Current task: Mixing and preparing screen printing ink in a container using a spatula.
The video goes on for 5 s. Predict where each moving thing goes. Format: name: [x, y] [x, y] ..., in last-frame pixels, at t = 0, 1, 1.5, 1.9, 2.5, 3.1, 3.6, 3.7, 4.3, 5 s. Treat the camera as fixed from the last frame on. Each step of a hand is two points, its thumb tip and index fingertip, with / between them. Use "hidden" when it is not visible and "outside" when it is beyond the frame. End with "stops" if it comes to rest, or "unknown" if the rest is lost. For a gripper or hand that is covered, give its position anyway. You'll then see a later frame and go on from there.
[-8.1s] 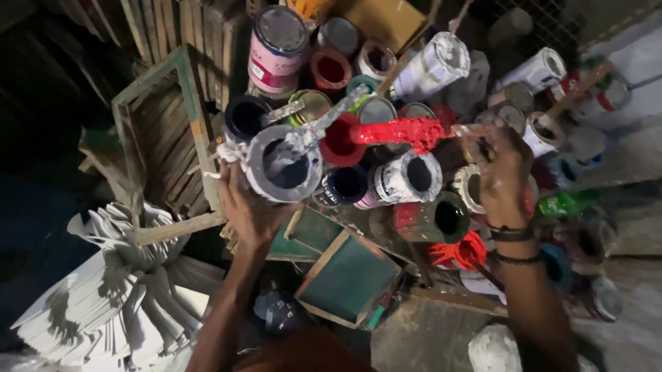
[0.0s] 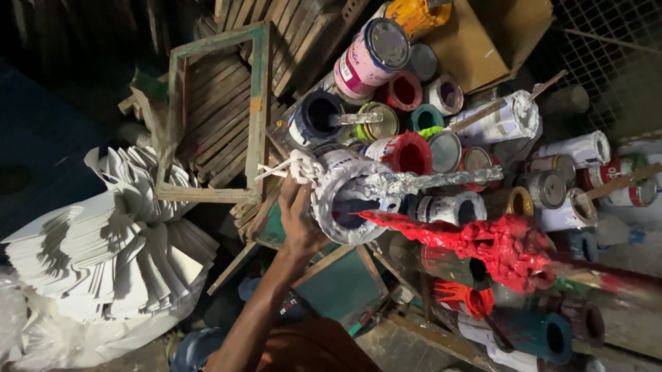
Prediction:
white ink-crusted mixing can: [349, 198] [351, 202] [357, 199] [358, 201] [358, 197] [359, 189] [363, 181] [364, 179] [362, 160] [372, 156]
white ink-crusted spatula: [424, 182] [415, 184] [418, 178] [420, 179] [418, 175] [421, 162] [425, 157] [426, 153] [420, 133] [434, 136]
red ink-coated stick: hidden hidden hidden hidden [494, 225] [524, 211] [536, 193] [537, 190] [534, 175] [459, 151]
left hand: [346, 207]/[308, 183] [351, 225]/[310, 189] [361, 232]/[313, 185] [361, 234]/[317, 186] [362, 240]/[316, 185] [366, 233]/[318, 174] [367, 223]/[321, 166] [368, 222]/[322, 165] [383, 213]/[322, 142] [366, 185]/[331, 133]

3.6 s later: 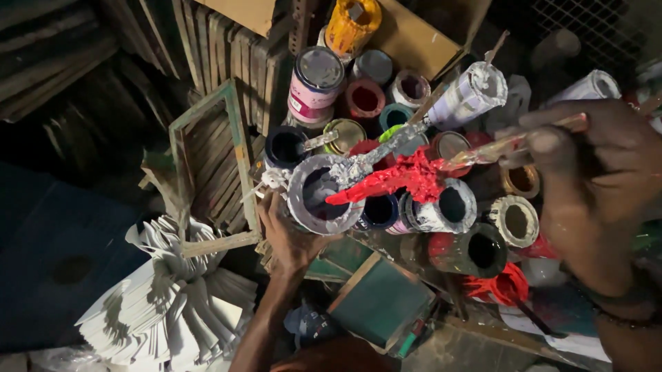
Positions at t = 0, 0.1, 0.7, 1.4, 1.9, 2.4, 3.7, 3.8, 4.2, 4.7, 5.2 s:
white ink-crusted mixing can: [325, 194] [326, 191] [309, 176] [318, 170] [351, 240] [265, 290] [200, 338] [221, 333] [249, 367] outside outside
white ink-crusted spatula: [376, 155] [377, 151] [356, 136] [374, 134] [430, 219] [321, 242] [260, 280] [285, 283] [325, 339] outside outside
red ink-coated stick: [434, 168] [435, 165] [456, 148] [409, 139] [391, 137] [391, 143] [398, 144] [398, 144] [398, 144] [398, 144] hidden
left hand: [343, 232]/[278, 191] [344, 231]/[279, 191] [340, 220]/[270, 171] [307, 200]/[281, 159] [342, 253]/[294, 225] [303, 331]/[217, 290] [206, 362]/[173, 327] [204, 349]/[185, 324] outside/[184, 365] outside outside
right hand: [535, 125]/[530, 123] [536, 120]/[530, 118] [560, 103]/[545, 111] [441, 118]/[438, 119] [404, 106]/[401, 96] [408, 110]/[407, 116] [339, 187]/[376, 172] [336, 186]/[377, 173] [348, 208]/[377, 186] outside/[331, 321] outside

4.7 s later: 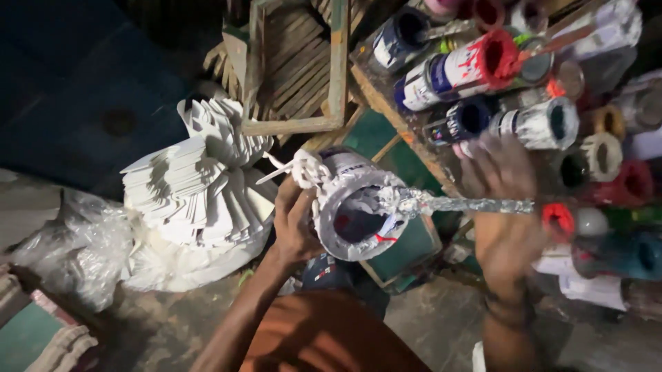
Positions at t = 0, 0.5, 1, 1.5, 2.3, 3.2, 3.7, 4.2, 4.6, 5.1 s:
white ink-crusted mixing can: [357, 210] [303, 242] [266, 276] [257, 292] [246, 342] outside outside outside outside outside
white ink-crusted spatula: [445, 205] [338, 265] [251, 321] [208, 347] outside outside outside outside outside outside
left hand: [340, 208]/[310, 186] [295, 251]/[260, 222] [257, 288]/[222, 257] [245, 302]/[209, 269] [245, 356]/[195, 329] outside outside outside outside outside
right hand: [521, 178]/[504, 134] [364, 281]/[365, 276] [266, 336]/[263, 329] outside outside outside outside outside outside outside

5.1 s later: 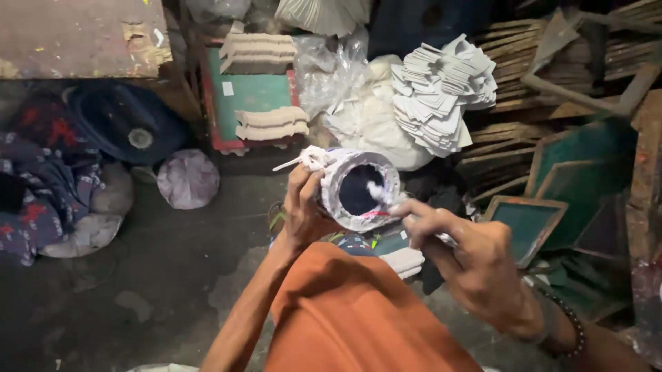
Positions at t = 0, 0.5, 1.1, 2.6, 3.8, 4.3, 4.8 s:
white ink-crusted mixing can: [359, 190] [347, 197] [283, 135] [112, 18] [117, 16] stops
white ink-crusted spatula: [401, 207] [387, 204] [328, 126] outside outside outside outside
left hand: [360, 213]/[321, 172] [344, 208]/[299, 179] [309, 160]/[240, 138] [131, 52]/[74, 16] [130, 52]/[76, 14] [121, 52]/[80, 15] [132, 51]/[75, 12]
right hand: [419, 231]/[421, 223] [404, 234]/[410, 234] [354, 130]/[354, 128] outside outside outside outside

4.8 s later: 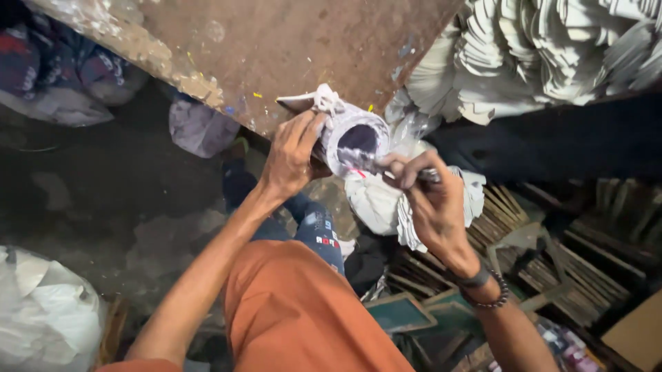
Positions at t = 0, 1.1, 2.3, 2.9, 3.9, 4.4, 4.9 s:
white ink-crusted mixing can: [354, 142] [353, 139] [353, 139] [355, 144] [357, 140] [358, 137] [367, 150]
white ink-crusted spatula: [383, 166] [434, 168] [389, 174] [390, 175] [393, 171] [390, 161] [409, 165]
left hand: [332, 166]/[324, 114] [325, 160]/[324, 112] [323, 153]/[320, 115] [305, 151]/[322, 113] [320, 150]/[326, 110] [317, 150]/[328, 109] [337, 166]/[342, 122]
right hand: [398, 168]/[406, 177] [505, 188]/[506, 195] [408, 209]/[406, 200] [407, 197]/[406, 203] [413, 198]/[411, 196] [412, 190]/[412, 189] [425, 198]/[423, 199]

